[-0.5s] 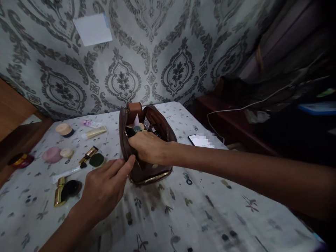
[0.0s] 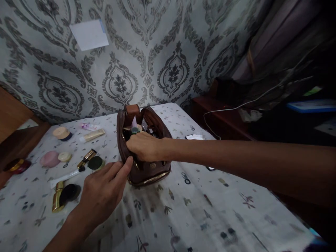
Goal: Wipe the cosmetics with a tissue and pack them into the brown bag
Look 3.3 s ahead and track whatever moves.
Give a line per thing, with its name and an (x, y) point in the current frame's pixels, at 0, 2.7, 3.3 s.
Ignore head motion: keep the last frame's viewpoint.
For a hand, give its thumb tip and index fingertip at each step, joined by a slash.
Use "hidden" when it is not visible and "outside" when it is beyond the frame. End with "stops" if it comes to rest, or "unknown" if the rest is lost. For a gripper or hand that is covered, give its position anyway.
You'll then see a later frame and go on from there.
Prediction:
right hand: (136, 152)/(131, 152) (136, 161)/(140, 161) (135, 158)/(136, 159)

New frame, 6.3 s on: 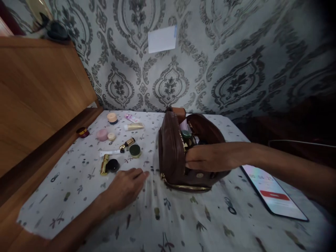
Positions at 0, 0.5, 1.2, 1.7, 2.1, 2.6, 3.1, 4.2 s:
peach jar with navy lid: (112, 118) (112, 118) (112, 118) (112, 119) (117, 133) (129, 165) (133, 196) (140, 181)
white tissue: hidden hidden hidden hidden hidden (123, 168) hidden (129, 184)
left hand: (141, 178)/(149, 174) (136, 150)/(137, 145) (104, 132)/(107, 131) (116, 114)/(113, 110) unknown
right hand: (188, 164)/(200, 175) (196, 219)/(192, 233) (135, 203)/(134, 211) (138, 188)/(132, 190) (146, 189)/(138, 189) (136, 207)/(142, 159) (129, 206)/(130, 180) (150, 170)/(129, 202)

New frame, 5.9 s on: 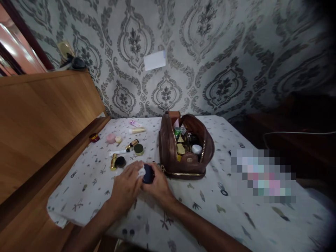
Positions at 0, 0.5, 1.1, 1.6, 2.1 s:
peach jar with navy lid: (148, 174) (142, 187) (214, 126) (203, 118) (211, 107)
white tissue: (141, 172) (139, 162) (178, 140) (180, 146) (176, 149)
left hand: (141, 174)/(145, 165) (144, 163)/(144, 165) (181, 142)/(184, 143) (176, 145)/(181, 142) (172, 149)/(178, 142)
right hand: (141, 180)/(143, 167) (135, 206)/(136, 172) (208, 132)/(219, 113) (199, 123)/(203, 109) (206, 111)/(213, 99)

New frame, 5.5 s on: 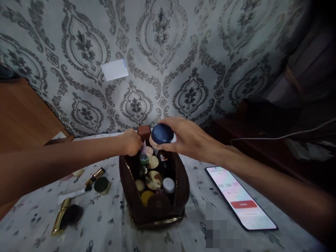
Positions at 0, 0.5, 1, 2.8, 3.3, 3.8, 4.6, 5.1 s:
peach jar with navy lid: (162, 137) (148, 142) (148, 143) (150, 141) (150, 144) (150, 145) (148, 142) (148, 142)
white tissue: hidden hidden (126, 147) (134, 142) (131, 141) (122, 144) (102, 151) (54, 250)
right hand: (158, 143)/(157, 131) (150, 152)/(147, 140) (150, 153)/(146, 142) (150, 144)/(144, 139) (146, 136)/(141, 138) (149, 138)/(142, 140) (156, 126)/(149, 127) (170, 174)/(159, 167)

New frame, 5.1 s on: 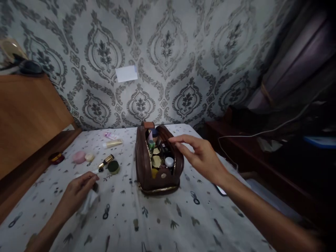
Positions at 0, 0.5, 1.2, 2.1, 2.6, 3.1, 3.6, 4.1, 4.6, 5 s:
round pink jar: (79, 157) (79, 157) (79, 157) (100, 180) (109, 200) (111, 192) (112, 198) (112, 196) (110, 194) (106, 195)
white tissue: (89, 200) (73, 181) (58, 164) (92, 181) (101, 198) (101, 196) (103, 198) (99, 199) (95, 197) (91, 201)
left hand: (98, 176)/(96, 183) (97, 212)/(98, 214) (63, 159)/(67, 159) (99, 179)/(100, 170) (108, 186)/(106, 189) (102, 184)/(110, 179) (109, 194)/(112, 182) (101, 186)/(107, 183) (100, 185)/(108, 182) (93, 182)/(99, 186)
right hand: (175, 144)/(168, 142) (112, 207)/(104, 211) (96, 206)/(96, 207) (99, 213)/(107, 181) (96, 222)/(107, 186) (95, 215)/(108, 187) (113, 193)/(110, 190) (107, 194)/(108, 190) (105, 195)/(111, 185) (98, 201)/(102, 197)

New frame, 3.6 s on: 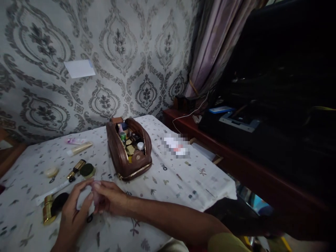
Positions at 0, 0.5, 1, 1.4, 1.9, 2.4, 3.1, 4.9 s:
round pink jar: (94, 197) (93, 196) (90, 195) (85, 198) (87, 194) (87, 201) (88, 201) (91, 210)
white tissue: (84, 200) (80, 202) (74, 203) (70, 209) (73, 206) (74, 207) (77, 211) hidden
left hand: (91, 192)/(92, 182) (80, 188)/(86, 184) (78, 188)/(87, 183) (67, 189)/(77, 191) (75, 191)/(83, 187) (79, 188)/(84, 187) (84, 189)/(88, 189) unknown
right hand: (95, 187)/(91, 189) (88, 192)/(89, 191) (87, 194)/(91, 186) (79, 203)/(83, 200) (81, 204)/(86, 194) (87, 195)/(85, 197) (90, 195)/(88, 195) (94, 227)/(85, 196)

